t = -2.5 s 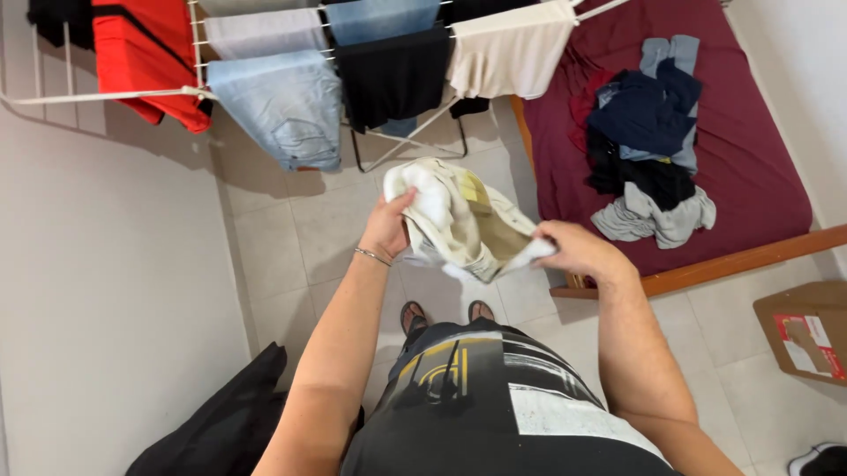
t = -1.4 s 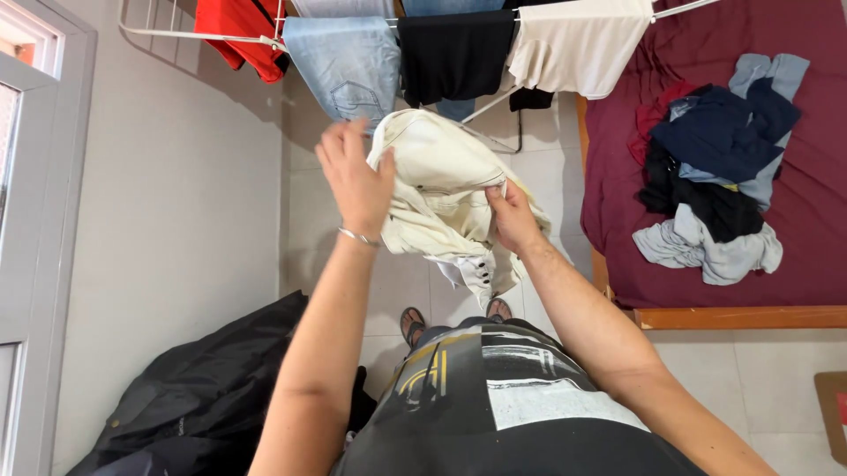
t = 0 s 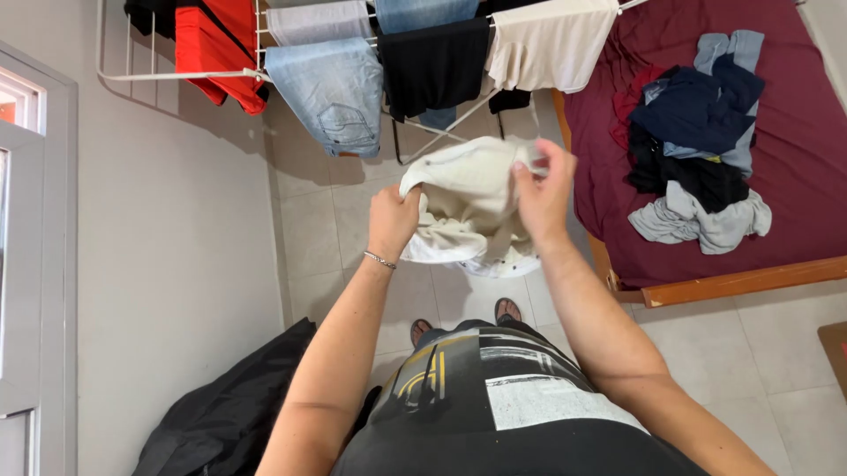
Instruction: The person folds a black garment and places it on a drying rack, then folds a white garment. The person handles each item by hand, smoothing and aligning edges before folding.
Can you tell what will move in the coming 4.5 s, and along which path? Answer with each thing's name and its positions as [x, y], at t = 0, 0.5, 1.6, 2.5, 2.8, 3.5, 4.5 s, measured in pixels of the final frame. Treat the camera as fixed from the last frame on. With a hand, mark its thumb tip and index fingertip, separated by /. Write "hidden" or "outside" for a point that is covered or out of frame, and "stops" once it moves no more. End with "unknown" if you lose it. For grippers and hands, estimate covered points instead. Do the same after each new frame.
off-white trousers: [470, 205] [439, 240] [419, 247] [438, 259] [430, 263] [418, 252] [443, 254]
left hand: [417, 189]/[417, 199] [432, 209]/[437, 223] [374, 219]/[357, 230] [417, 211]/[426, 216] [396, 212]/[404, 211] [380, 218]/[382, 225] [428, 219]/[435, 225]
right hand: [516, 166]/[538, 145] [439, 223]/[447, 205] [459, 216]/[473, 231] [445, 218]/[443, 220] [443, 251]/[444, 252] [448, 218]/[437, 220] [447, 222]/[445, 226]

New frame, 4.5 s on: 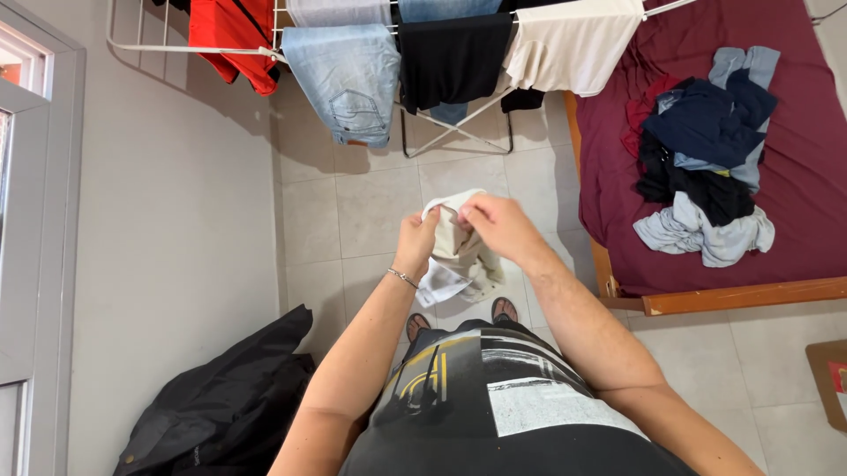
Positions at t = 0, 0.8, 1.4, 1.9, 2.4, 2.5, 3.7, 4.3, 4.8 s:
off-white trousers: [453, 249] [430, 244] [451, 255] [462, 237] [445, 241] [446, 238] [453, 241] [444, 241] [435, 243]
left hand: [438, 212]/[444, 219] [404, 210]/[405, 214] [450, 236]/[429, 229] [432, 234]/[435, 235] [420, 220]/[423, 212] [419, 225]/[422, 222] [433, 215]/[439, 225] [411, 217]/[421, 221] [399, 221]/[411, 217]
right hand: [462, 216]/[459, 220] [453, 223]/[449, 227] [464, 215]/[459, 222] [490, 197]/[484, 206] [456, 234]/[462, 227] [448, 231]/[459, 229] [448, 226]/[464, 213] [468, 235]/[461, 218] [445, 224]/[442, 217]

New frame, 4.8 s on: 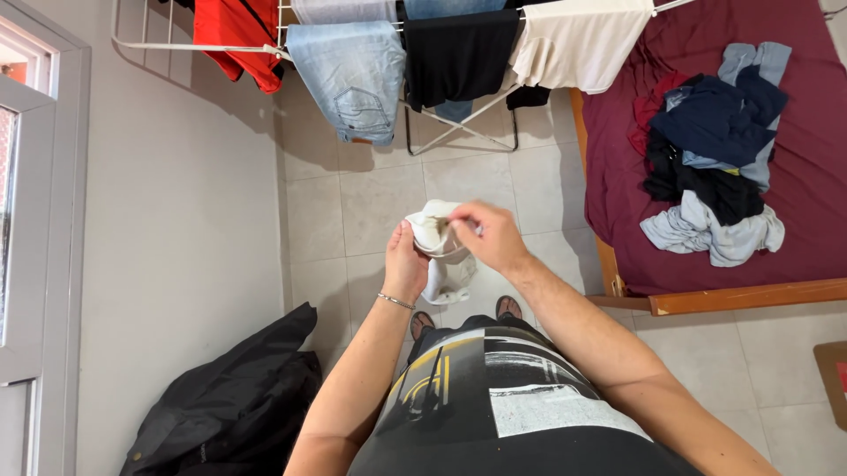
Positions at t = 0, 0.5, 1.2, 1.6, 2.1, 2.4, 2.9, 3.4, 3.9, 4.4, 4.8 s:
off-white trousers: [441, 245] [452, 253] [461, 241] [457, 237] [458, 235] [464, 238] [461, 248] [454, 246] [434, 181] [460, 170] [465, 208]
left hand: [405, 223]/[416, 218] [423, 222]/[435, 223] [471, 241]/[446, 221] [439, 236]/[439, 228] [422, 215]/[427, 218] [469, 244]/[446, 228] [447, 237]/[437, 228] [412, 236]/[419, 220] [456, 233]/[452, 225] [438, 181]/[449, 206] [421, 202]/[415, 199]
right hand: [451, 226]/[448, 219] [456, 234]/[456, 240] [475, 200]/[471, 209] [472, 205]/[470, 214] [484, 204]/[480, 208] [482, 209]/[473, 217] [493, 214]/[494, 222] [484, 210]/[491, 222] [473, 146]/[468, 151] [462, 259]/[477, 204] [464, 217]/[467, 205]

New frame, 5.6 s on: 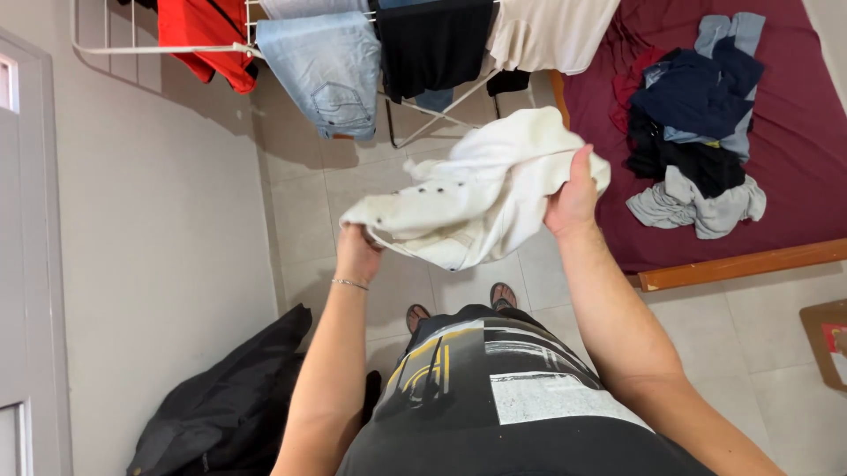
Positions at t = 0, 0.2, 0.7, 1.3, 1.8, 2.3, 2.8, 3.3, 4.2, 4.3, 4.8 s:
off-white trousers: [479, 192] [464, 213] [447, 241] [458, 206] [459, 223] [460, 217] [456, 215] [431, 245] [436, 243] [440, 239] [472, 220]
left hand: [362, 213]/[369, 209] [369, 168]/[387, 175] [457, 185]/[450, 206] [429, 226]/[404, 214] [396, 197]/[375, 198] [393, 218]/[388, 210] [392, 208]/[392, 212] [421, 199]/[420, 203] [396, 214]/[383, 225] [409, 215]/[398, 223] [439, 245]/[424, 231]
right hand: [589, 145]/[555, 136] [510, 183]/[524, 202] [459, 226]/[456, 215] [487, 179]/[449, 180] [525, 169]/[474, 168] [493, 220]/[483, 186] [525, 165]/[521, 170] [444, 225]/[440, 223] [463, 212]/[455, 212] [472, 207]/[462, 207] [480, 196]/[469, 197]

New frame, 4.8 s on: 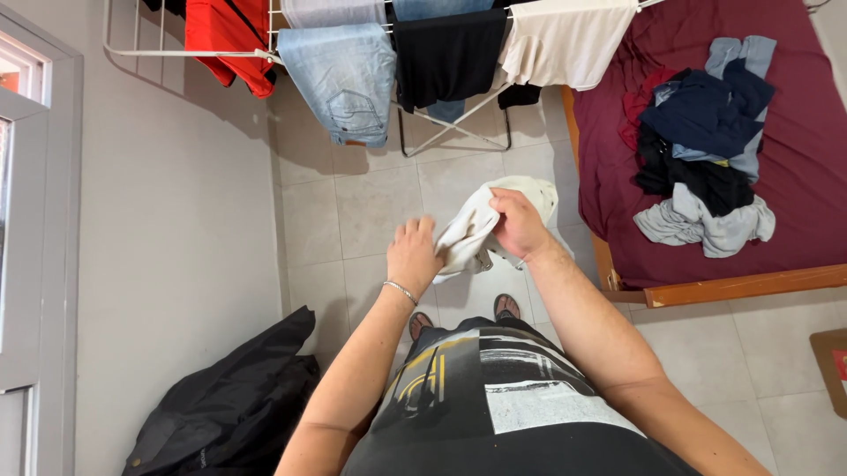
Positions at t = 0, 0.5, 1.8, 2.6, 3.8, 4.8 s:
off-white trousers: [479, 227] [451, 245] [443, 232] [460, 244] [440, 255] [459, 239]
left hand: [445, 251]/[431, 237] [430, 212]/[436, 214] [405, 208]/[416, 223] [428, 259]/[415, 240] [421, 224]/[427, 222] [441, 229]/[437, 226]
right hand: [487, 204]/[477, 205] [463, 226]/[457, 221] [462, 238]/[465, 235] [489, 207]/[495, 203] [458, 254]/[460, 245] [484, 219]/[481, 218]

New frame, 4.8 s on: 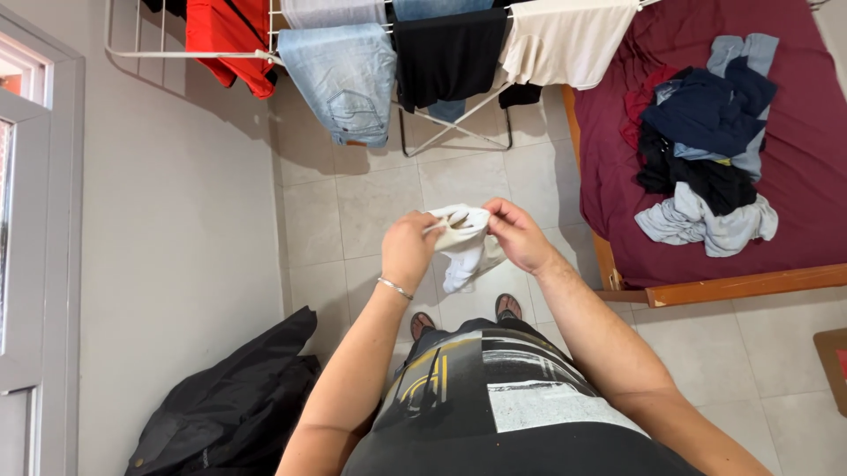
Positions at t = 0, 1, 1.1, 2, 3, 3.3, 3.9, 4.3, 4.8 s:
off-white trousers: [459, 241] [455, 248] [452, 245] [446, 240] [456, 235] [464, 238] [453, 243] [441, 242] [453, 233]
left hand: [441, 230]/[437, 227] [424, 259]/[411, 234] [421, 257]/[420, 230] [431, 221]/[437, 220] [457, 228]/[427, 218] [429, 231]/[427, 226] [439, 214]/[443, 220] [416, 213]/[428, 214] [422, 209]/[418, 209]
right hand: [484, 220]/[481, 219] [496, 194]/[484, 206] [483, 199]/[472, 212] [464, 235]/[465, 238] [471, 222]/[471, 219] [495, 221]/[493, 211] [468, 233]/[463, 220] [455, 234]/[450, 225] [470, 211]/[469, 208]

